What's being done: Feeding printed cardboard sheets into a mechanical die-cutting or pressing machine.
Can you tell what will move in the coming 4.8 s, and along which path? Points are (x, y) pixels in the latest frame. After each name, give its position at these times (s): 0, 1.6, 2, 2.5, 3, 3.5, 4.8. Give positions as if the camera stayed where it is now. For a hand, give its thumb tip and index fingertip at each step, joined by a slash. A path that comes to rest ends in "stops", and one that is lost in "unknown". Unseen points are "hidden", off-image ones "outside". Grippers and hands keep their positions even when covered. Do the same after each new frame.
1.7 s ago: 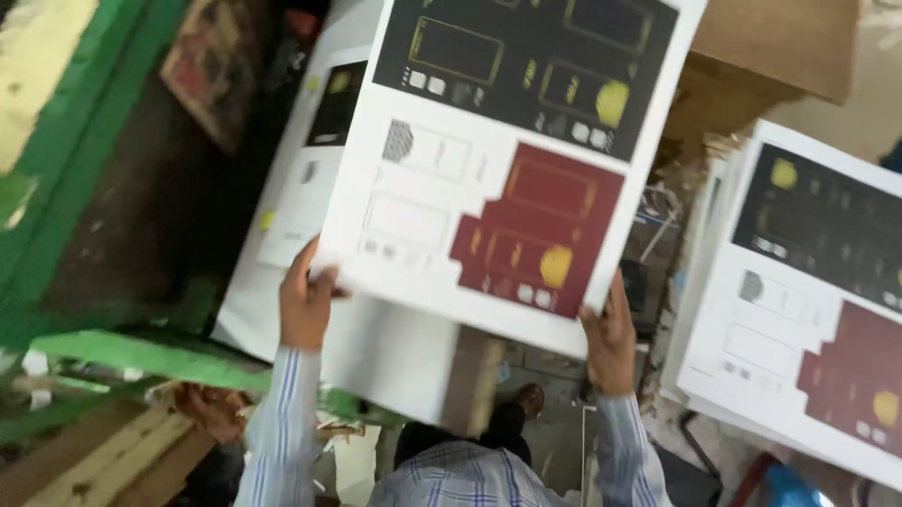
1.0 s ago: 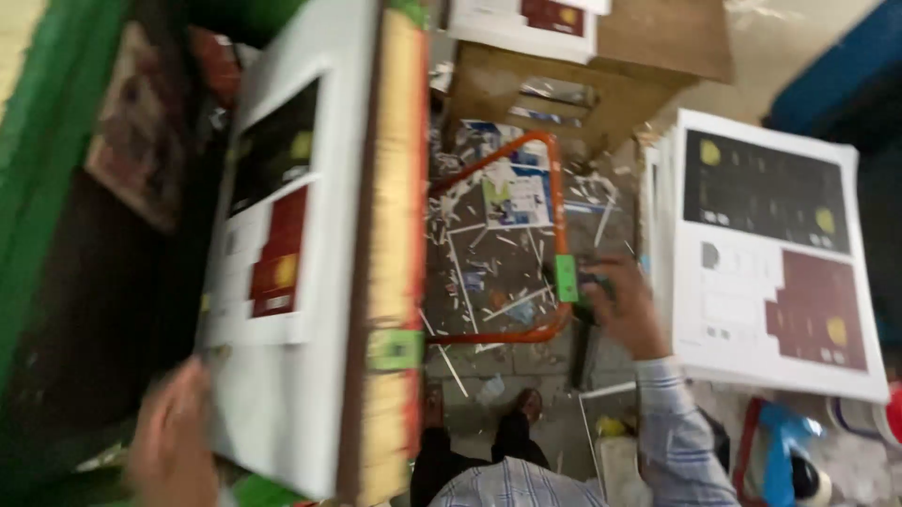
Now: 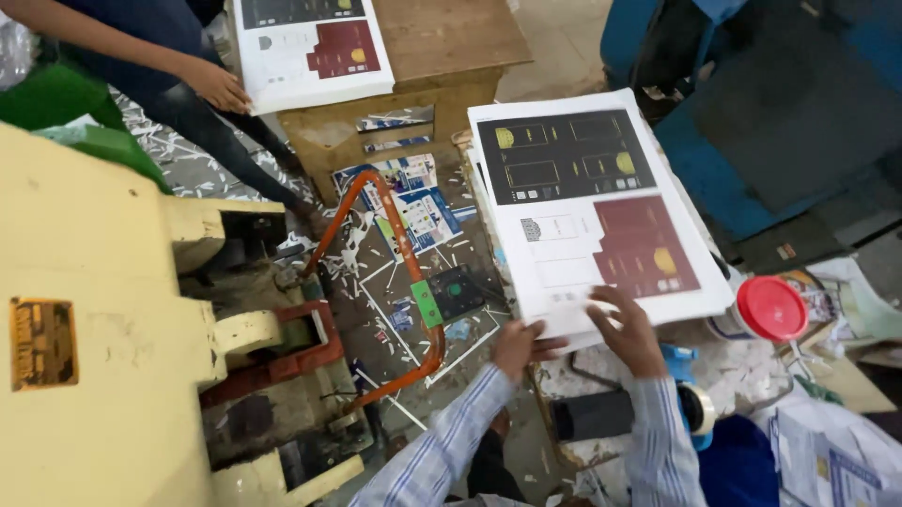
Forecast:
printed cardboard sheet: (592, 208) hidden hidden hidden hidden (308, 52) (308, 52)
printed cardboard sheet: hidden (617, 195) (588, 196) (507, 274) (243, 265) (170, 312) hidden
printed cardboard sheet: hidden hidden hidden (611, 206) (611, 206) (611, 206) (547, 223)
left hand: (535, 325)/(545, 324) outside (463, 357)/(470, 343) (393, 357)/(400, 350) outside/(59, 485) (101, 479)/(93, 475) (450, 328)/(466, 328)
right hand: (587, 315)/(596, 300) (532, 324)/(558, 303) (540, 321)/(554, 311) (599, 393)/(626, 368) (370, 369)/(372, 313) (246, 380)/(229, 344) (605, 351)/(631, 326)

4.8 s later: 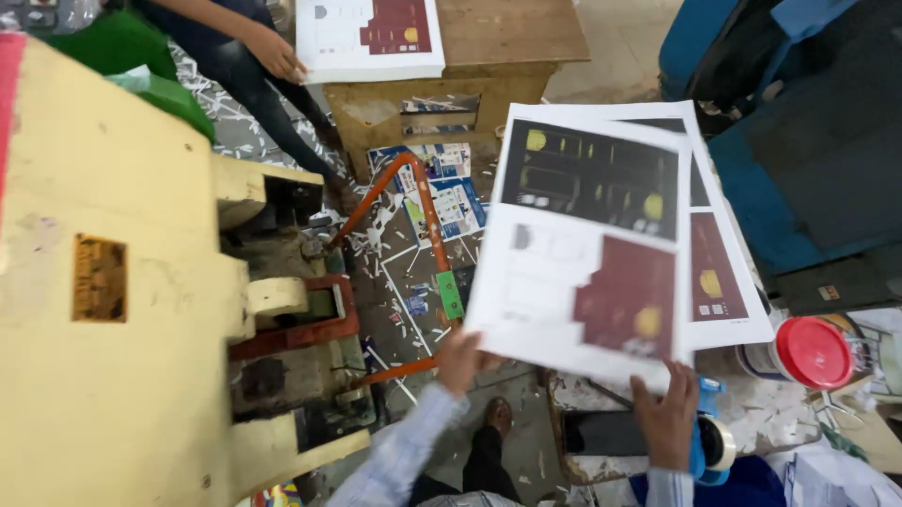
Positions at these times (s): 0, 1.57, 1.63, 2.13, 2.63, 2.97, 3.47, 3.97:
printed cardboard sheet: (585, 237) hidden hidden hidden hidden (303, 26) stops
printed cardboard sheet: (712, 232) (639, 218) (636, 220) (629, 212) (472, 266) (256, 204) (200, 261) hidden
printed cardboard sheet: hidden hidden hidden hidden (618, 222) (618, 222) (618, 222) (647, 208)
left hand: (478, 332)/(493, 334) (225, 478)/(231, 451) (254, 448)/(264, 426) (585, 340)/(592, 341) (340, 412)/(339, 384) (109, 415)/(94, 388) (110, 417)/(103, 404) outside/(213, 499)
right hand: (634, 379)/(665, 357) (566, 345)/(594, 324) (568, 347)/(593, 329) (592, 330)/(600, 318) (563, 413)/(581, 382) (380, 341)/(391, 287) (276, 335)/(266, 297) (571, 330)/(599, 309)

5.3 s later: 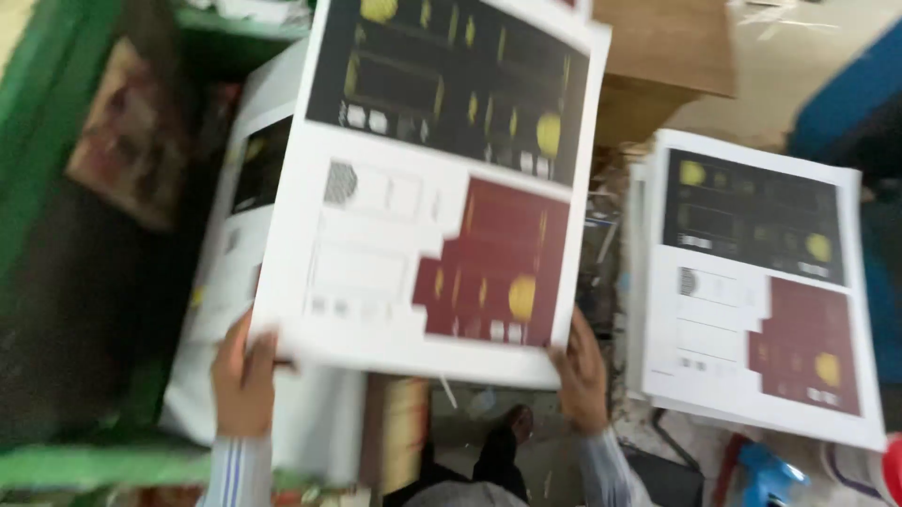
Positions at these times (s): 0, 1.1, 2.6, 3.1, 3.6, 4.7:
printed cardboard sheet: (430, 183) hidden hidden outside stops
printed cardboard sheet: (758, 279) (800, 288) (365, 128) (304, 158) (389, 138) (344, 176)
left hand: (275, 332)/(272, 302) (288, 390)/(294, 377) (266, 264)/(258, 247) (223, 266)/(226, 257) unknown
right hand: (546, 346)/(567, 303) (669, 386)/(699, 379) (479, 260)/(504, 226) (367, 239)/(360, 216) (599, 351)/(633, 301) (505, 333)/(530, 287)

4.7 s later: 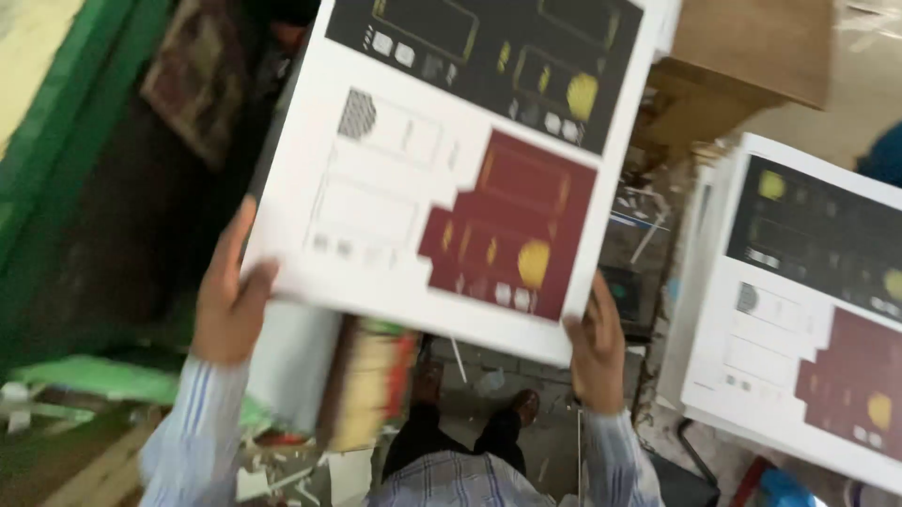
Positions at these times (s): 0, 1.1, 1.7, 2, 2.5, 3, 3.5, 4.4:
printed cardboard sheet: (458, 134) hidden hidden hidden (361, 110) (361, 110) hidden hidden
printed cardboard sheet: (825, 296) (878, 277) (894, 290) (841, 275) (572, 122) (398, 121) hidden hidden
printed cardboard sheet: hidden hidden hidden (866, 320) (866, 320) (866, 320) (880, 293) (748, 276)
right hand: (562, 312)/(590, 269) (704, 361)/(741, 354) (724, 369)/(739, 366) (768, 438)/(814, 440) (624, 331)/(644, 291) (472, 242)/(482, 203) (724, 372)/(766, 368) (756, 472)/(780, 464)

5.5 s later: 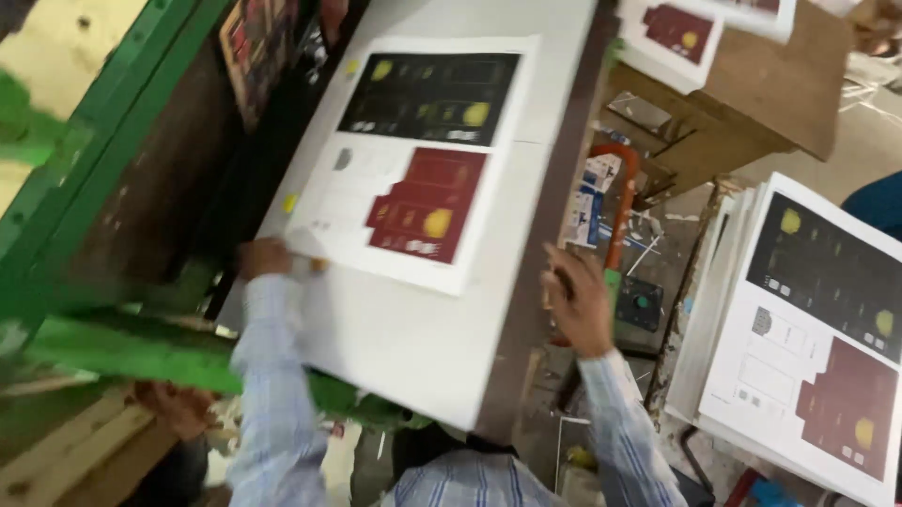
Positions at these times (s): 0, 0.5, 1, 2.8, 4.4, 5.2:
printed cardboard sheet: (416, 155) hidden hidden (654, 28) (654, 28) hidden
printed cardboard sheet: (817, 327) (827, 328) (775, 314) hidden hidden (684, 8)
printed cardboard sheet: hidden hidden hidden outside (464, 145) (372, 139)
printed cardboard sheet: hidden hidden hidden hidden (819, 289) outside
left hand: (281, 244)/(278, 239) (404, 364)/(413, 345) (722, 412)/(722, 415) unknown
right hand: (550, 276)/(552, 252) (712, 404)/(735, 402) (741, 402)/(748, 396) (717, 393)/(750, 388) (519, 277)/(548, 236) (728, 387)/(764, 379)

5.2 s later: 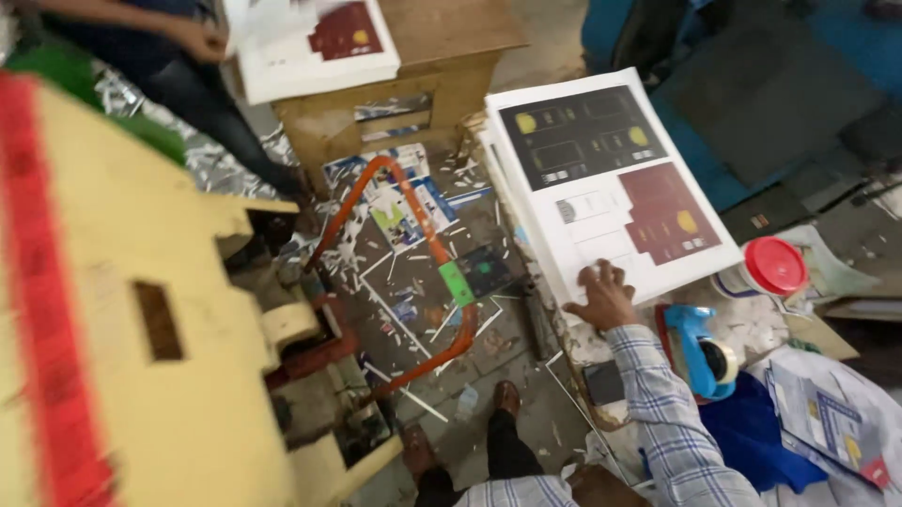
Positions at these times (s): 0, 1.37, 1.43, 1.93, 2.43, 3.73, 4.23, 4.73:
printed cardboard sheet: (609, 180) (230, 254) (198, 254) (167, 327) hidden (255, 85) stops
printed cardboard sheet: hidden (530, 215) (530, 215) (530, 215) (575, 183) (240, 277) (145, 334) hidden
right hand: (563, 306)/(579, 278) (399, 343)/(404, 289) (362, 339)/(367, 283) (284, 393)/(273, 345) (560, 299)/(579, 271) (437, 336)/(434, 294) (297, 355)/(285, 326) (541, 310)/(561, 276)

